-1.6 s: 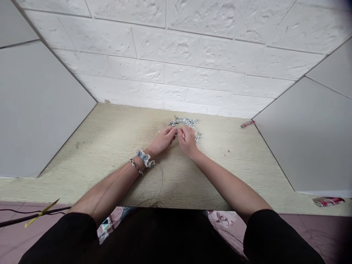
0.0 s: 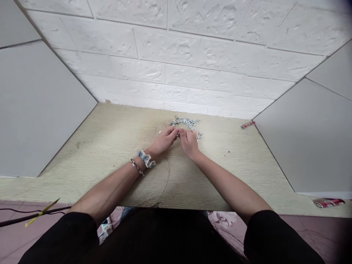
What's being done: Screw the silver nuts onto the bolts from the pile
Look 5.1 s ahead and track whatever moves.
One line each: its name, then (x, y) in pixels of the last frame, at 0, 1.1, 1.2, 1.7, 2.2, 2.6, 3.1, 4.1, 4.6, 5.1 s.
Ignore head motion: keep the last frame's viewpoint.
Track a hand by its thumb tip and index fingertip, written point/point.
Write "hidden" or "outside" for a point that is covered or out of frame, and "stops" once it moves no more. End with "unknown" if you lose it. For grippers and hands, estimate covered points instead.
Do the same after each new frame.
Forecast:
left hand: (181, 128)/(177, 136) (178, 128)/(175, 137) (178, 128)/(174, 136) (176, 127)/(172, 135) (175, 127)/(172, 135) (175, 127)/(173, 136) (177, 129)/(173, 139) (175, 123)/(173, 132) (176, 126)/(175, 133) (178, 128)/(177, 136)
right hand: (180, 128)/(180, 140) (178, 131)/(179, 137) (178, 131)/(179, 136) (175, 131)/(176, 135) (175, 133)/(176, 134) (174, 135)/(176, 134) (179, 135)/(176, 141) (181, 130)/(182, 132) (181, 129)/(183, 142) (179, 128)/(181, 138)

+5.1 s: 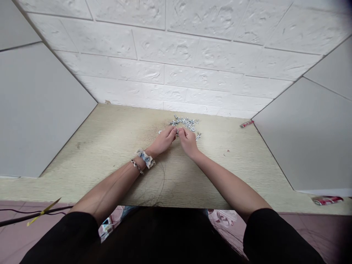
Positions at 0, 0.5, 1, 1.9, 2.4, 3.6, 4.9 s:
right hand: (178, 127)/(181, 138) (176, 133)/(176, 133) (178, 135)/(175, 136) (180, 127)/(179, 137) (176, 130)/(176, 135) stops

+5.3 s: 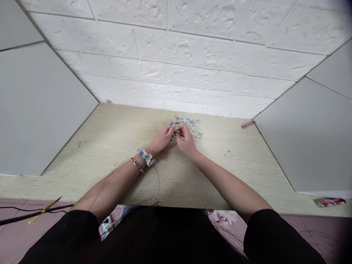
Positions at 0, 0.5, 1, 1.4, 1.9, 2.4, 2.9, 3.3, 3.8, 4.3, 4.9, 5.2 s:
right hand: (176, 134)/(176, 132) (176, 135)/(177, 128) (179, 127)/(177, 137) (177, 128)/(179, 137) (175, 130)/(176, 135) (176, 134)/(176, 131) (179, 126)/(178, 138) (177, 128)/(178, 137) (176, 128)/(177, 136) (175, 133)/(176, 130) (173, 131)/(176, 132) (172, 130)/(174, 138)

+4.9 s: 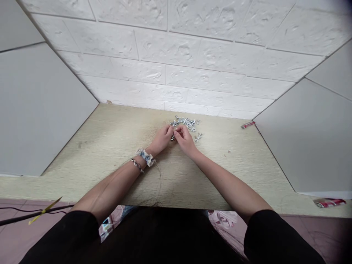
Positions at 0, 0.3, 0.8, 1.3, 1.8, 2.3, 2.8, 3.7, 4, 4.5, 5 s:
left hand: (173, 127)/(172, 135) (173, 126)/(171, 134) (173, 131)/(172, 137) (174, 133)/(174, 137) (176, 135)/(176, 138) (176, 135)/(175, 138) (171, 132)/(176, 130) (175, 130)/(182, 126) (176, 127)/(175, 135) (177, 129)/(176, 135) (176, 127)/(175, 130)
right hand: (173, 132)/(176, 132) (173, 131)/(174, 138) (173, 138)/(174, 140) (174, 140)/(175, 142) (174, 140)/(173, 137) (175, 141)/(172, 138) (172, 140)/(171, 135) (175, 134)/(174, 137) (176, 132)/(176, 136) (178, 130)/(180, 140) (177, 131)/(177, 130)

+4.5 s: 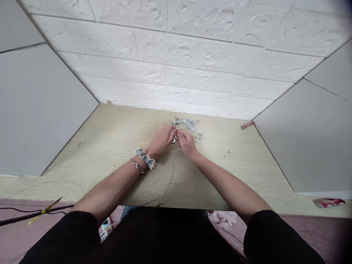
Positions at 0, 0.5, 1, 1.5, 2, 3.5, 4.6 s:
left hand: (177, 129)/(176, 135) (176, 127)/(175, 130) (179, 129)/(177, 127) (182, 132)/(182, 129) (180, 129)/(180, 125) stops
right hand: (178, 130)/(179, 141) (177, 131)/(177, 130) (179, 130)/(177, 129) (183, 127)/(181, 137) (180, 129)/(181, 128) stops

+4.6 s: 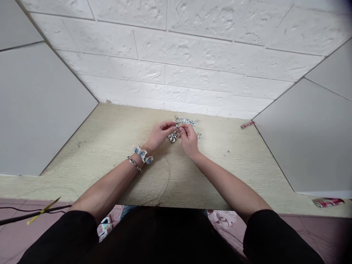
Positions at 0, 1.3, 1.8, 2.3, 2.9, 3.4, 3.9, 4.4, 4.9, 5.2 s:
right hand: (180, 127)/(179, 128) (179, 128)/(178, 127) (182, 126)/(181, 137) (181, 127)/(180, 138) (179, 129)/(178, 128) (180, 129)/(178, 127) (180, 127)/(180, 131) (184, 125)/(182, 137) (185, 125)/(183, 140) (184, 126)/(181, 140)

